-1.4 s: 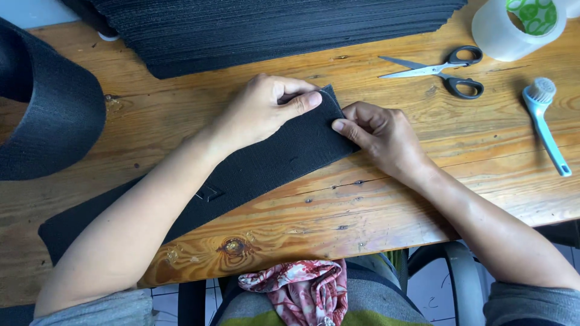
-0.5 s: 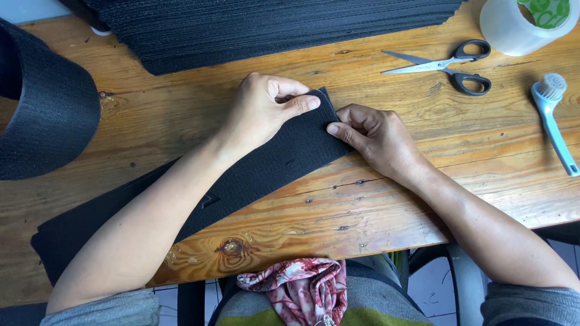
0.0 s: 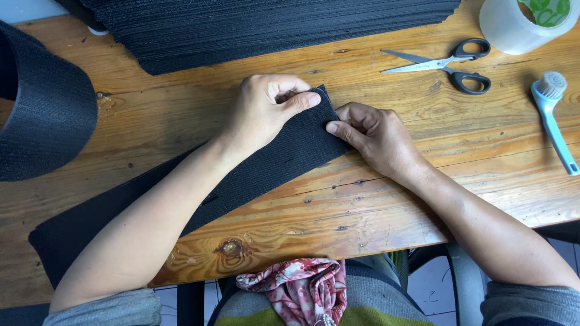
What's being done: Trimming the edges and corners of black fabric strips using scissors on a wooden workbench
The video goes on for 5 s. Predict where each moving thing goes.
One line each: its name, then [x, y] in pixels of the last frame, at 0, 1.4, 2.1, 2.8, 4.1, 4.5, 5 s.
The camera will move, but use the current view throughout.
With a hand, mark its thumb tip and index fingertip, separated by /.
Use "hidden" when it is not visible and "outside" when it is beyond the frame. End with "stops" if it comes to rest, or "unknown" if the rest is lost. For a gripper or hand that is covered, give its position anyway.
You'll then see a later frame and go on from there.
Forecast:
stacked black fabric strips with cut-out logo: [205, 187] [212, 184] [343, 101] [347, 97] [230, 145] [201, 172] [199, 169]
left hand: [315, 96]/[314, 100] [322, 89]/[322, 91] [203, 135]/[211, 108] [194, 130]/[193, 113] [72, 186]/[86, 158] [280, 110]/[276, 69] [329, 86]/[330, 89]
right hand: [333, 125]/[335, 132] [336, 119]/[342, 124] [489, 47]/[498, 54] [500, 46]/[503, 48] [371, 90]/[393, 104] [340, 112]/[358, 124] [336, 118]/[341, 125]

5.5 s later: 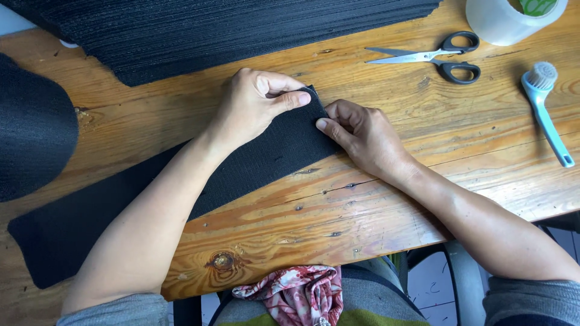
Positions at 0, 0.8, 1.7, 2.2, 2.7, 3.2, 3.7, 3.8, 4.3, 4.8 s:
stacked black fabric strips with cut-out logo: [181, 186] [181, 186] [182, 185] [192, 181] [192, 181] [194, 183] stops
left hand: [307, 94]/[309, 89] [307, 96]/[308, 88] [308, 102]/[280, 115] [304, 88]/[285, 96] [300, 87]/[281, 104] [300, 85]/[275, 106] [302, 90]/[283, 103] [300, 90]/[284, 101] [303, 92]/[291, 94] [303, 92]/[294, 94]
right hand: [324, 123]/[330, 130] [325, 125]/[329, 129] [324, 122]/[328, 128] [329, 115]/[330, 122] [328, 113]/[328, 120] [325, 112]/[326, 122] [328, 111]/[327, 119] stops

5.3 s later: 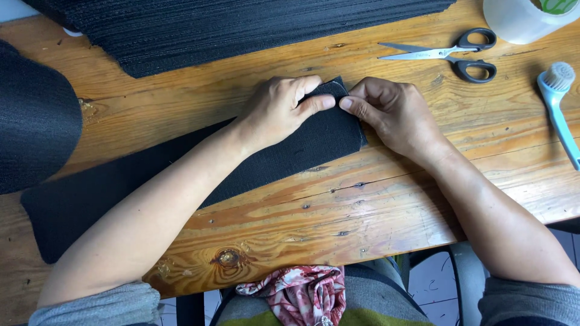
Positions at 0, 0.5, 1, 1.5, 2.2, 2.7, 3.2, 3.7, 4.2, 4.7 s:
stacked black fabric strips with cut-out logo: [201, 170] [203, 171] [204, 169] [205, 169] [204, 169] [205, 169] [205, 170] [206, 170] [206, 171] [266, 143]
left hand: [333, 97]/[305, 108] [325, 79]/[321, 98] [337, 85]/[311, 104] [328, 88]/[319, 99] [328, 90]/[323, 95] [333, 90]/[321, 100] [336, 92]/[303, 101] [334, 88]/[315, 103] [336, 94]/[323, 101] [306, 119]/[307, 83]
right hand: [344, 104]/[346, 109] [345, 104]/[348, 111] [340, 117]/[348, 121] [346, 126]/[359, 128] [347, 143]/[362, 145] [350, 141]/[368, 149] [365, 119]/[377, 143] [343, 124]/[359, 136] [338, 113]/[363, 131] [408, 73]/[409, 93]

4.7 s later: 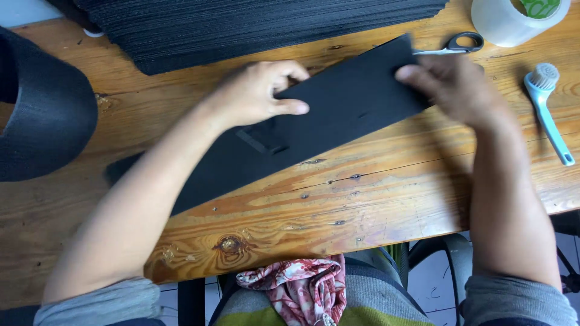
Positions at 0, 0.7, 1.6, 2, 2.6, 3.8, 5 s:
stacked black fabric strips with cut-out logo: [267, 136] [315, 99] [319, 97] [323, 95] [323, 82] [325, 78] [328, 79]
black-handled scissors: [435, 53] hidden hidden hidden hidden [429, 92] [433, 94]
left hand: [305, 113]/[307, 80] [153, 127]/[162, 119] [158, 120]/[156, 108] [160, 123]/[158, 103] [167, 124]/[157, 93] [172, 121]/[157, 105] [169, 116]/[172, 99]
right hand: [400, 71]/[402, 90] [455, 42]/[486, 62] [461, 42]/[452, 45] [467, 39]/[466, 54] [470, 33]/[461, 29] [472, 31]/[462, 9] [474, 33]/[465, 25]

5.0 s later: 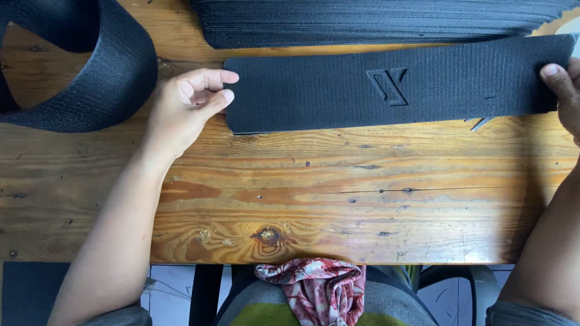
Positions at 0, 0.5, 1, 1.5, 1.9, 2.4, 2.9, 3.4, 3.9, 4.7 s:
stacked black fabric strips with cut-out logo: [392, 87] [396, 83] [397, 82] [398, 82] [399, 81] [351, 93] [310, 115] [299, 124] [292, 134] [274, 144]
black-handled scissors: [483, 120] [492, 119] [494, 119] [499, 108] stops
left hand: [232, 96]/[237, 79] [237, 98]/[207, 69] [236, 100]/[230, 63] [234, 97]/[223, 87] [232, 97]/[224, 86] [181, 115]/[172, 110] [141, 134]/[130, 127] [131, 144]/[118, 139] [128, 156]/[119, 149] [425, 87]/[426, 78]
right hand: [548, 67]/[536, 57] [552, 64]/[546, 31] [553, 63]/[552, 32] [555, 64]/[550, 35] [555, 64]/[547, 38] [525, 73]/[548, 100] [474, 101]/[472, 122] [458, 109]/[452, 131] [448, 116]/[438, 138] [418, 127]/[417, 144]

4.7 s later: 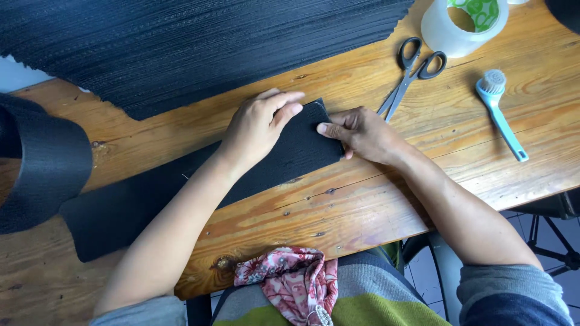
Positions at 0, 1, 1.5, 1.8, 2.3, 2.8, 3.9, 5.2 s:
left hand: [299, 101]/[304, 91] [309, 105]/[305, 107] [306, 105]/[299, 108] [305, 106]/[297, 104] [304, 107]/[298, 107] [308, 105]/[298, 102] [302, 100]/[300, 91] [298, 112]/[290, 98]
right hand: [322, 129]/[328, 143] [310, 130]/[330, 148] [312, 136]/[334, 149] [311, 141]/[330, 154] [309, 142]/[332, 154] [309, 139]/[326, 154] [311, 134]/[325, 150] [313, 143]/[317, 161]

